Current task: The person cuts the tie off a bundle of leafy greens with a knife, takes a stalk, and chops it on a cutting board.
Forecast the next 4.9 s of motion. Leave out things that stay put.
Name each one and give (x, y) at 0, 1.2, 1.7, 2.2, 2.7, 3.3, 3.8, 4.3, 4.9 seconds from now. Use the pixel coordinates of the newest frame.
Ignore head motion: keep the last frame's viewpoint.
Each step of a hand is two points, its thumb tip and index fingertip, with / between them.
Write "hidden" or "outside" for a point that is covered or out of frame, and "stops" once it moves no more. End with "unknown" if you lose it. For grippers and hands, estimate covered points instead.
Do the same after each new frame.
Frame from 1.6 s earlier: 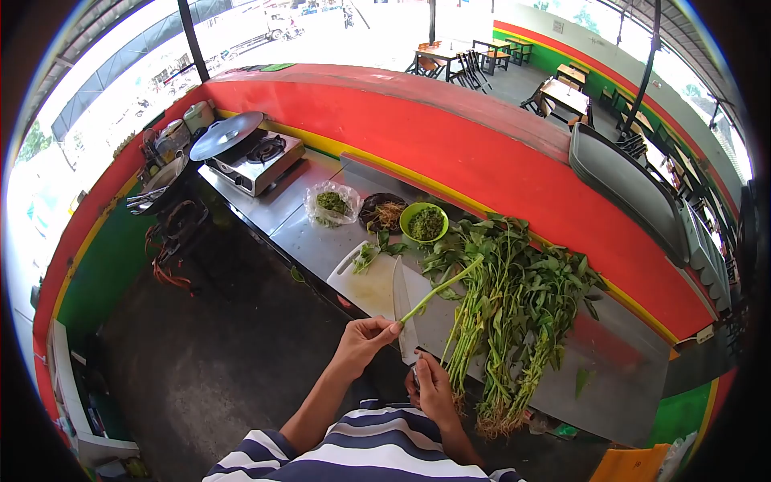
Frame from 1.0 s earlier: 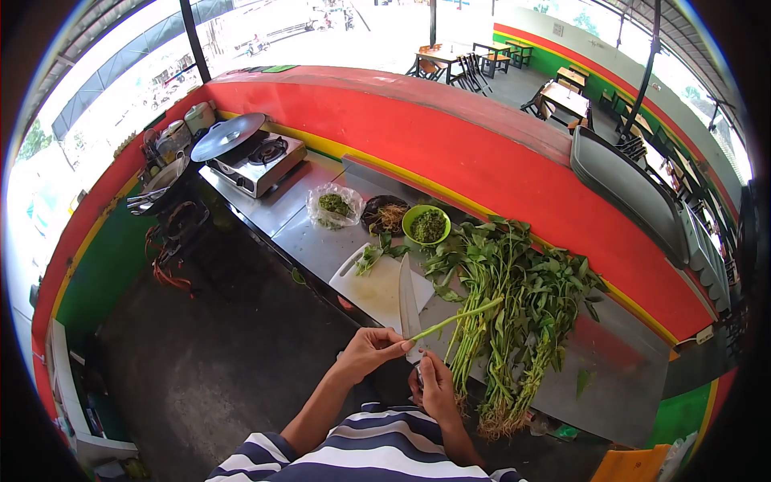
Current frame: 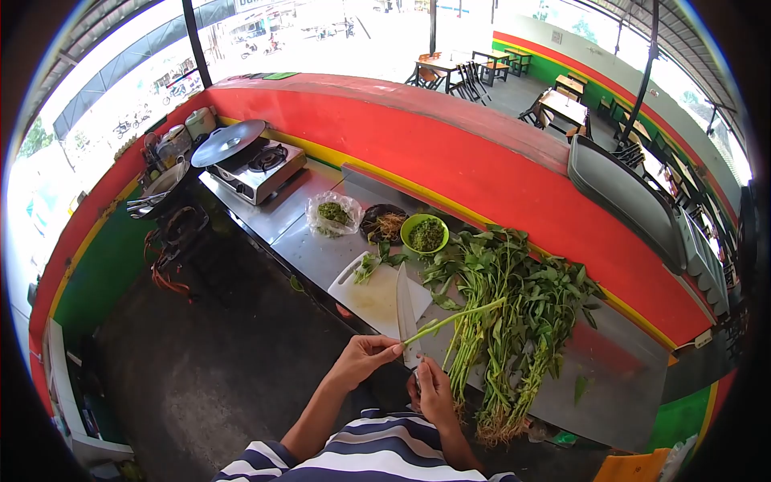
long green stalk: (451, 318) (436, 317) (442, 325) (430, 312) (438, 324) (436, 325) (435, 324) (432, 323) (440, 328)

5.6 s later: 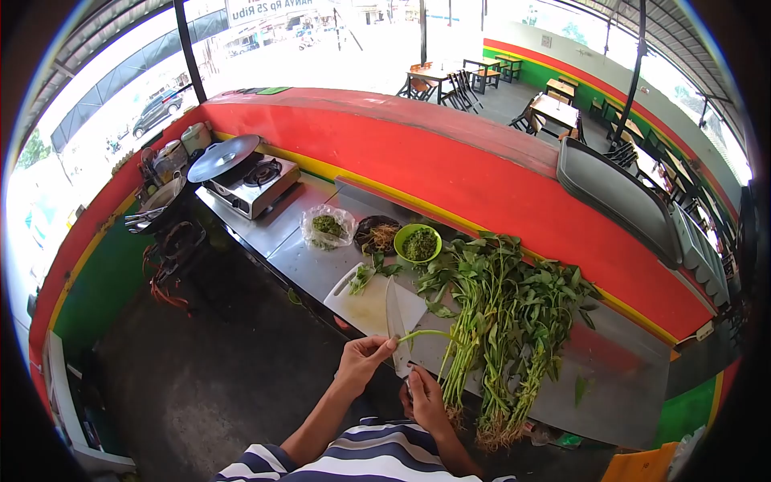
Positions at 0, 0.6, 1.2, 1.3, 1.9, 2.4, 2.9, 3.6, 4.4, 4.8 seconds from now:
large kitchen knife: (396, 331) (400, 330) (398, 333) (400, 331) (394, 337) (401, 344) (404, 347) (417, 337) (411, 343) (406, 344)
long green stalk: (422, 333) (420, 328) (420, 332) (419, 333) (413, 341) (422, 348) (428, 359) (427, 366) (418, 368) (422, 363)
left hand: (393, 343)/(397, 344) (391, 350)/(396, 350) (393, 346)/(398, 346) (393, 348)/(398, 348) (388, 350)/(392, 351) (393, 360)/(397, 361) (401, 367)/(401, 370) (408, 365)/(411, 364) (405, 362)/(406, 367) (406, 358)/(406, 364)
right hand: (413, 376)/(400, 369) (415, 373)/(402, 370) (413, 375)/(400, 370) (415, 374)/(401, 370) (409, 379)/(398, 382) (416, 385)/(404, 389) (418, 388)/(405, 385) (426, 379)/(415, 382) (422, 385)/(412, 389) (417, 386)/(408, 387)

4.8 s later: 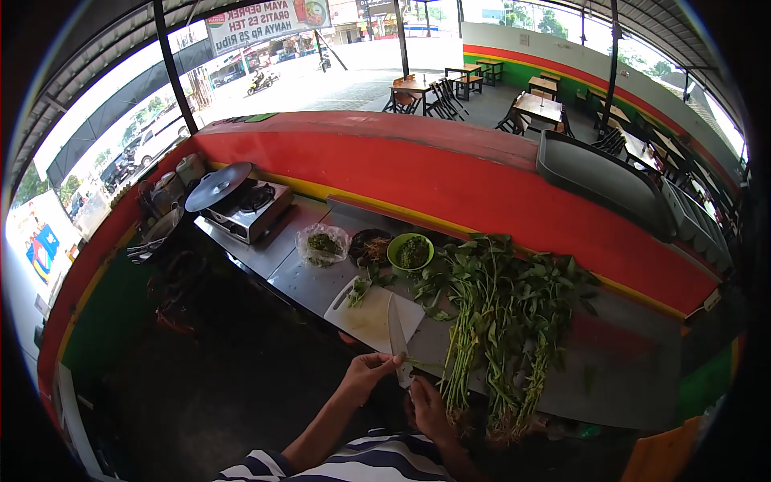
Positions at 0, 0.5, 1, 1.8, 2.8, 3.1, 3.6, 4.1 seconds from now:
large kitchen knife: (399, 345) (401, 344) (401, 348) (401, 342) (376, 291) (353, 255) (346, 226) (338, 211)
long green stalk: (416, 361) (413, 365) (415, 374) (415, 370) (384, 315) (359, 273) (347, 244) (340, 237)
left hand: (399, 358)/(400, 363) (398, 364)/(404, 367) (404, 374)/(404, 378) (404, 368)/(408, 377) (376, 317)/(384, 324) (354, 276)/(358, 284) (341, 240)/(345, 252) (335, 234)/(337, 242)
right hand: (413, 385)/(404, 386) (416, 382)/(406, 387) (415, 385)/(404, 386) (413, 379)/(407, 389) (382, 320)/(373, 329) (358, 276)/(348, 288) (348, 244)/(338, 254) (340, 229)/(331, 246)

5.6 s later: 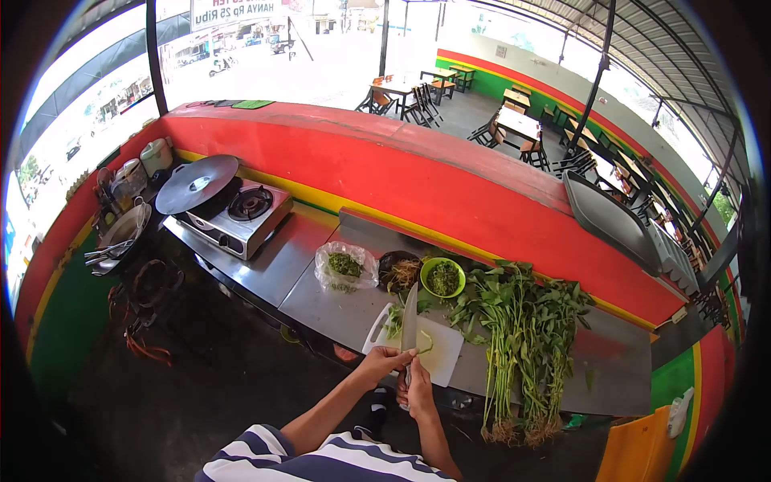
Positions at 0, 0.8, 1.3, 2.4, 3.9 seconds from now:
large kitchen knife: (410, 330) (434, 289) (433, 260) (474, 282) (426, 324)
long green stalk: (418, 351) (433, 312) (427, 286) (466, 294) (347, 242)
left hand: (414, 351)/(409, 365) (433, 307)/(430, 317) (432, 276)/(432, 282) (469, 294)/(466, 292) (345, 242)/(345, 241)
right hand: (418, 359)/(402, 375) (441, 315)/(427, 328) (439, 284)/(429, 294) (479, 299)/(466, 306) (427, 335)/(432, 330)

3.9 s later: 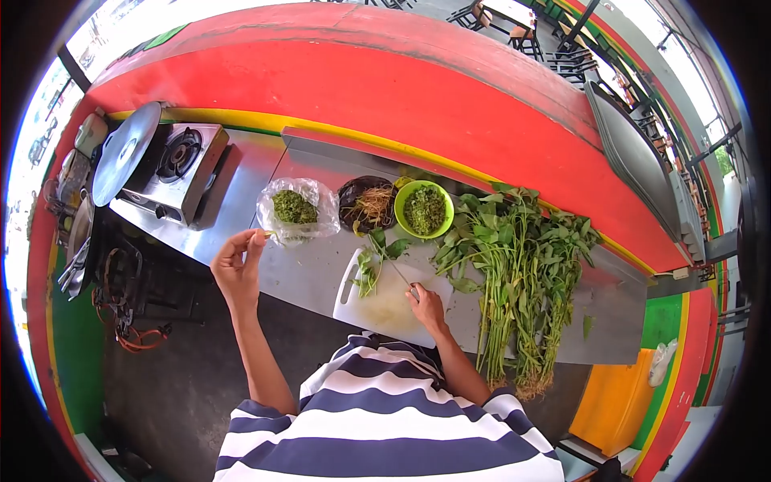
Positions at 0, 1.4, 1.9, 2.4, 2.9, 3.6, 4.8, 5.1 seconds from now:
large kitchen knife: (405, 280) (432, 310) (430, 317) (426, 318) (427, 315) (425, 309) (423, 302) (421, 298)
long green stalk: (263, 234) (322, 307) (375, 315) (380, 313) stops
left hand: (259, 236)/(260, 231) (380, 298)/(380, 294) (404, 309)/(409, 305) (402, 308)/(417, 300) (399, 308)/(417, 301) (402, 307)/(416, 302) (409, 306)/(415, 301) (409, 306)/(415, 302)
right hand: (407, 294)/(412, 286) (435, 335)/(438, 328) (435, 345)/(437, 335) (433, 347)/(434, 338) (432, 343)/(434, 332) (434, 335)/(434, 326) (431, 325)/(431, 316) (428, 321)/(429, 311)

